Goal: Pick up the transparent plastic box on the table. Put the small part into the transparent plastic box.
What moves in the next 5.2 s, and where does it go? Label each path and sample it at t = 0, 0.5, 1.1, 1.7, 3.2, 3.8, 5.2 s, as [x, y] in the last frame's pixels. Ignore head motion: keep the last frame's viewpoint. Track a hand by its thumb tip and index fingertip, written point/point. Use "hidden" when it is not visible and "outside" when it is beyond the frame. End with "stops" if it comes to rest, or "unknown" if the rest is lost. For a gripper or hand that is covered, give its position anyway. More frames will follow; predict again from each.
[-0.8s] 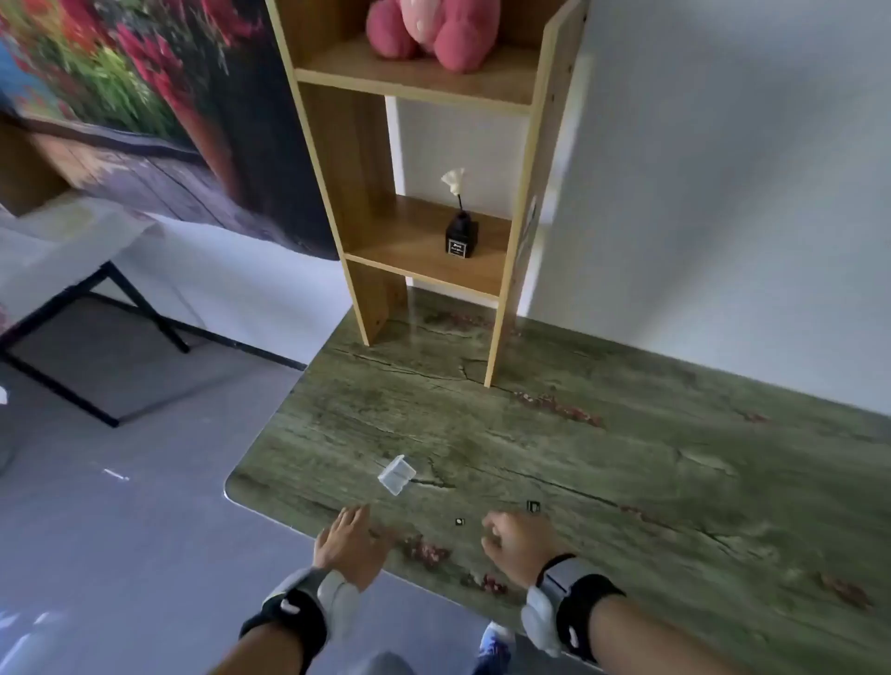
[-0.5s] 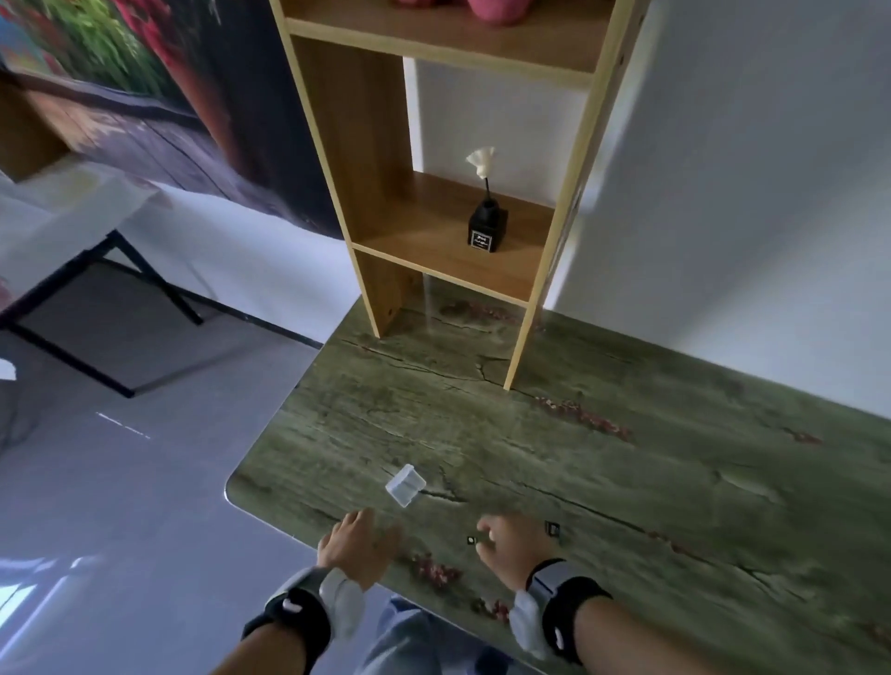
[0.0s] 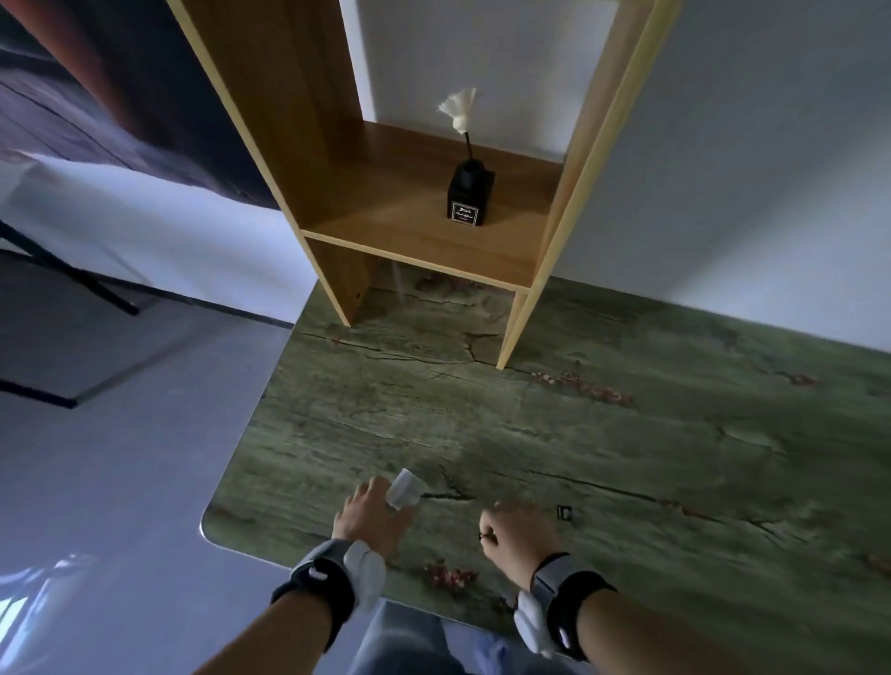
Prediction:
transparent plastic box: [405, 490] [422, 491] [471, 517] [483, 529] [490, 506] [473, 494] [465, 511]
tiny black part: [482, 536] hidden hidden hidden [504, 514] [483, 501] [474, 522]
left hand: [412, 507]/[389, 496] [417, 479]/[401, 495] [457, 511]/[448, 511] [469, 518]/[471, 516] [493, 518]/[518, 520] [479, 518]/[482, 510] [472, 515]/[473, 537]
right hand: [491, 529]/[502, 548] [481, 546]/[483, 540] [496, 548]/[503, 547] [519, 534]/[504, 533] [516, 521]/[514, 526] [599, 507]/[596, 506] [563, 528]/[566, 534]

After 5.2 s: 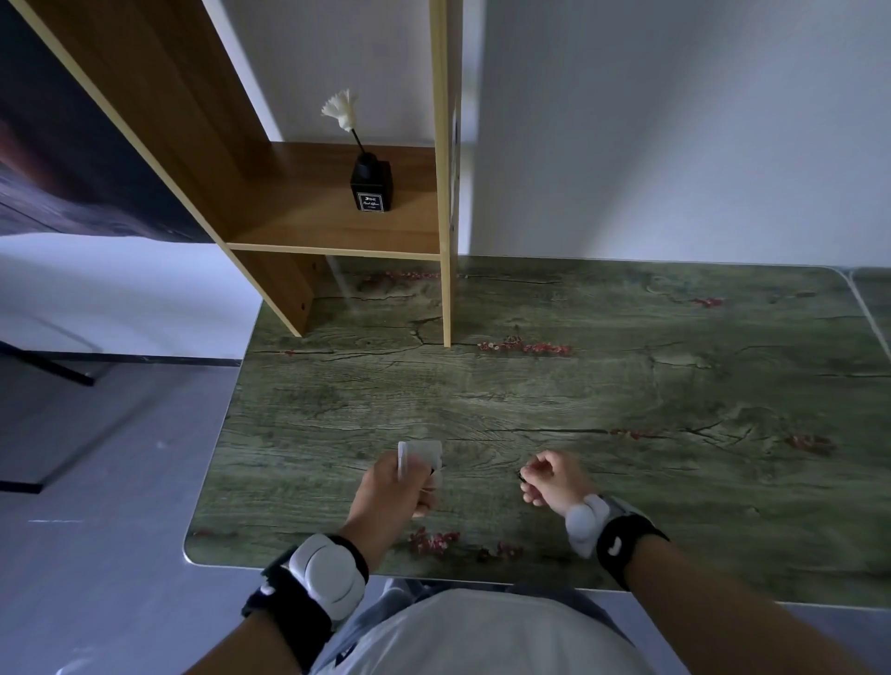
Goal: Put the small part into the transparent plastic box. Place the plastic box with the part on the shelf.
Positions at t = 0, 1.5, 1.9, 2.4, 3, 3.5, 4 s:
transparent plastic box: [419, 458] [456, 462] [470, 459] [460, 446] [432, 420] [349, 292] [288, 220]
small black square part: hidden [467, 467] [472, 457] [467, 446] [437, 418] [355, 291] [293, 222]
left hand: [427, 462]/[430, 480] [470, 479]/[475, 478] [460, 447]/[464, 459] [472, 463]/[452, 436] [456, 441]/[437, 399] [347, 308]/[335, 305] [279, 219]/[276, 224]
right hand: [526, 471]/[530, 476] [470, 458]/[474, 446] [473, 443]/[476, 447] [475, 454]/[469, 441] [445, 421]/[448, 403] [364, 302]/[362, 282] [305, 231]/[288, 214]

